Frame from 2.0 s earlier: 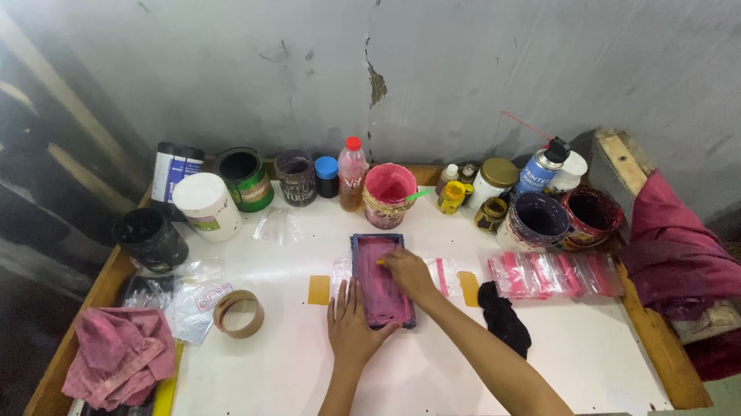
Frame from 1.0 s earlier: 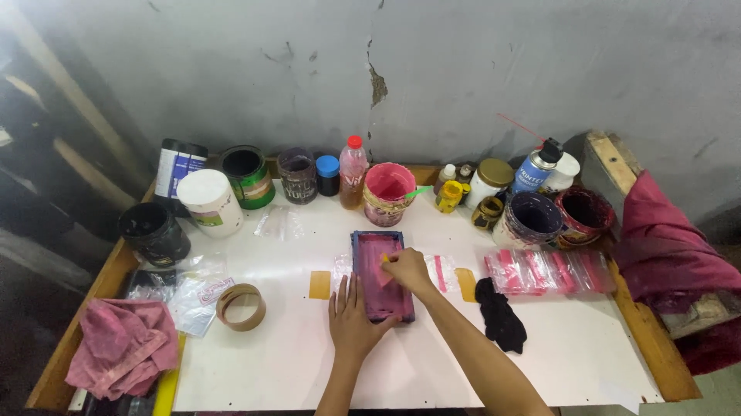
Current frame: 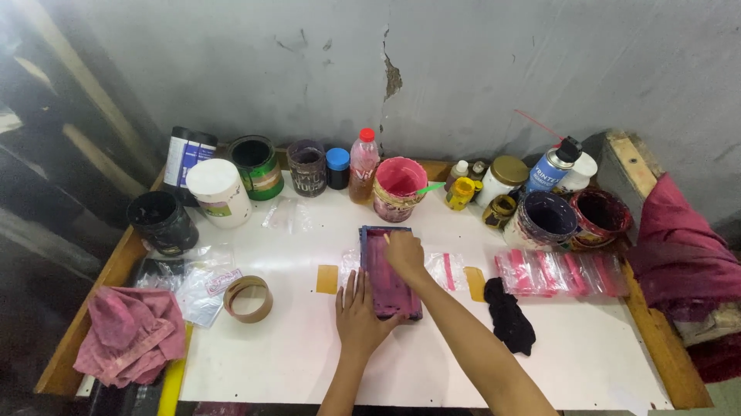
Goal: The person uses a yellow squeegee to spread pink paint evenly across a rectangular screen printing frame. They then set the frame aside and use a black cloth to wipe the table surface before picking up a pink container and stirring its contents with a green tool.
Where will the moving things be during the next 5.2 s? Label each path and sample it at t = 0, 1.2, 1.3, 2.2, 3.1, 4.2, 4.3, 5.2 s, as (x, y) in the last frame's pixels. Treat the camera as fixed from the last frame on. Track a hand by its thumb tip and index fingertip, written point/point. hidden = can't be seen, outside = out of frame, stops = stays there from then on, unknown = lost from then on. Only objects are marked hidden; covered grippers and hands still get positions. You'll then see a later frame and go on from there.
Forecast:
yellow squeegee: (387, 236) (384, 249) (383, 257) (386, 301) (394, 290) hidden hidden (379, 269)
right hand: (389, 239)/(394, 247) (388, 252)/(381, 246) (392, 262)/(381, 256) (386, 304)/(393, 310) (389, 296)/(412, 289) (390, 249)/(388, 249) (383, 252)/(382, 260) (389, 274)/(376, 263)

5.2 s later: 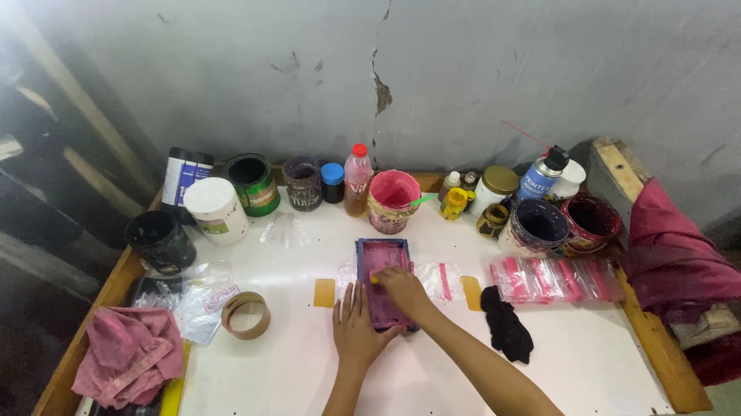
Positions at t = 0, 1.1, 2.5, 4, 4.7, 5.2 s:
yellow squeegee: (376, 280) (402, 253) hidden (449, 341) (486, 324) (486, 324)
left hand: (404, 326)/(362, 285) (405, 326)/(362, 284) (402, 328)/(361, 286) (369, 311)/(349, 285) (366, 301)/(359, 290) (363, 296)/(356, 288)
right hand: (386, 285)/(373, 274) (392, 259)/(382, 256) (383, 264)/(378, 270) (390, 329)/(387, 318) (457, 295)/(464, 278) (455, 295)/(463, 280)

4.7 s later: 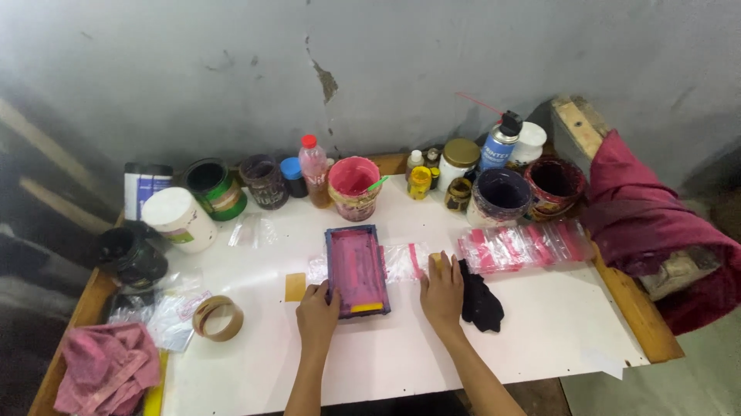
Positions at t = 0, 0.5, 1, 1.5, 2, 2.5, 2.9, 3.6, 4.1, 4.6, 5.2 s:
yellow squeegee: (367, 307) (367, 307) (367, 307) (367, 307) (367, 307) (367, 307) (367, 307) (367, 307) (294, 318) (284, 304) (273, 273)
screen printing frame with pink paint: (357, 272) (357, 269) (325, 271) (321, 273) (302, 276) (323, 271) (327, 272) (328, 273) (326, 271) (323, 273) (320, 272)
left hand: (335, 290)/(329, 281) (331, 287)/(325, 280) (298, 293)/(293, 285) (296, 296)/(291, 288) (276, 302)/(271, 294) (298, 291)/(292, 282) (304, 291)/(296, 283) (313, 311)/(292, 277) (338, 319)/(299, 280) (348, 315)/(295, 281) (346, 315)/(296, 281)
right hand: (424, 274)/(431, 256) (421, 275)/(430, 258) (421, 277)/(430, 256) (357, 327)/(367, 293) (319, 350)/(335, 306) (330, 338)/(352, 293) (331, 334)/(358, 293) (345, 319)/(357, 289) (331, 314)/(328, 308) (336, 298)/(334, 296) (327, 275)/(327, 273)

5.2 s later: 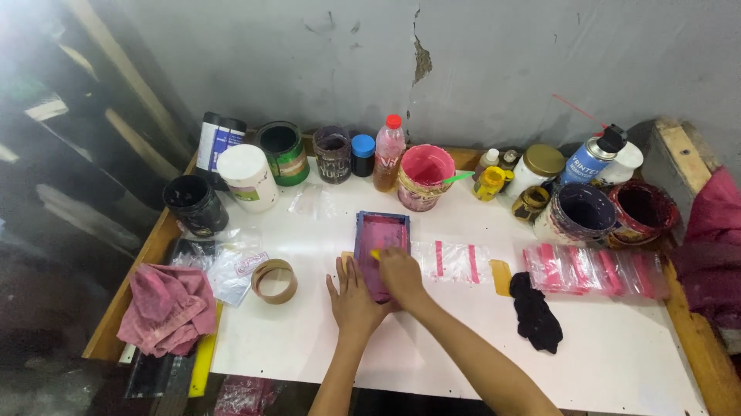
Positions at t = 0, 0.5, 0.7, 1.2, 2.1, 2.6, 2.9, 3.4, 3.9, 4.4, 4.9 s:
yellow squeegee: (376, 254) (386, 238) (377, 257) (381, 244) (379, 273) (384, 229) (385, 248) (389, 238) (375, 227) (378, 220) (383, 262)
right hand: (383, 260)/(381, 258) (389, 241)/(388, 239) (388, 261)/(384, 259) (390, 248)/(382, 245) (388, 277)/(377, 270) (388, 228)/(383, 228) (389, 249)/(383, 248) (383, 233)/(394, 249) (373, 226)/(379, 241) (385, 222)/(383, 223) (395, 269)/(387, 268)

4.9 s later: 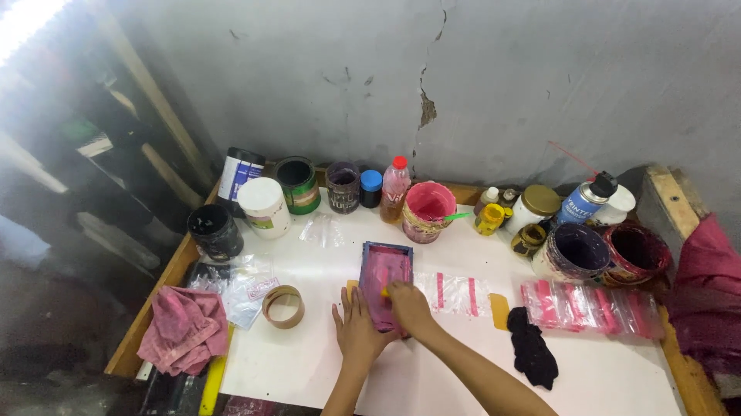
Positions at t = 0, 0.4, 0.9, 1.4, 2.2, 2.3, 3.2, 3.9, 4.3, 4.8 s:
yellow squeegee: (386, 292) (385, 278) (383, 281) (384, 317) (294, 335) stops
screen printing frame with pink paint: (387, 288) (386, 287) (384, 287) (387, 283) (387, 288) (387, 288) (308, 292) (274, 299) (281, 295) (281, 295)
left hand: (406, 333)/(355, 289) (407, 331)/(355, 287) (406, 333)/(354, 288) (391, 330)/(358, 288) (361, 306)/(354, 292) (361, 306)/(348, 291) (269, 328)/(259, 312) (237, 332)/(225, 325) (342, 323)/(344, 317) (372, 268)/(365, 264)
right hand: (397, 298)/(390, 297) (383, 285)/(393, 287) (391, 291)/(382, 282) (393, 325)/(389, 326) (412, 309)/(408, 320) (412, 310)/(410, 323) (333, 321)/(331, 306) (296, 321)/(297, 307) (396, 306)/(394, 303) (485, 285)/(490, 281)

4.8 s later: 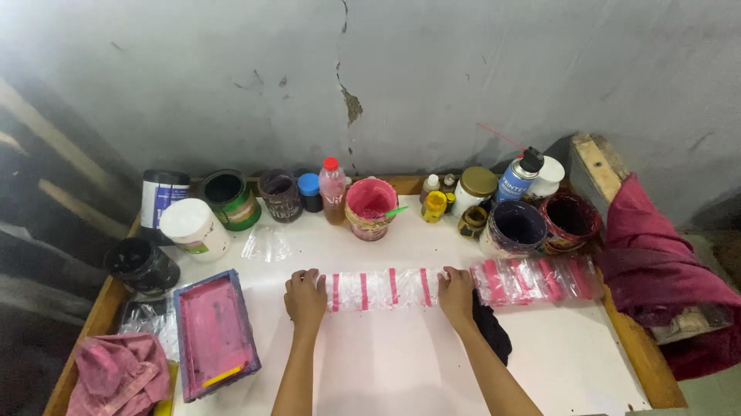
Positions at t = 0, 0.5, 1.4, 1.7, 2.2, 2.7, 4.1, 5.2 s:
clear plastic strip with pink stripes: (380, 289) (379, 288) (383, 290) (387, 284) (475, 281) (528, 276) (534, 277) (534, 277)
black cloth: (493, 332) (493, 332) (493, 332) (493, 332) (493, 332) (493, 332) (416, 279) (350, 297)
left hand: (322, 278)/(316, 274) (324, 276)/(315, 271) (330, 278)/(325, 268) (324, 275)/(322, 265) (406, 259)/(406, 246) (468, 261)/(467, 250) (319, 300)/(314, 289) (304, 299)/(304, 288)
right hand: (440, 275)/(445, 269) (438, 271)/(442, 266) (442, 272)/(444, 272) (452, 269)/(452, 264) (552, 270)/(554, 267) (591, 259)/(588, 250) (405, 290)/(400, 270) (343, 313)/(331, 298)

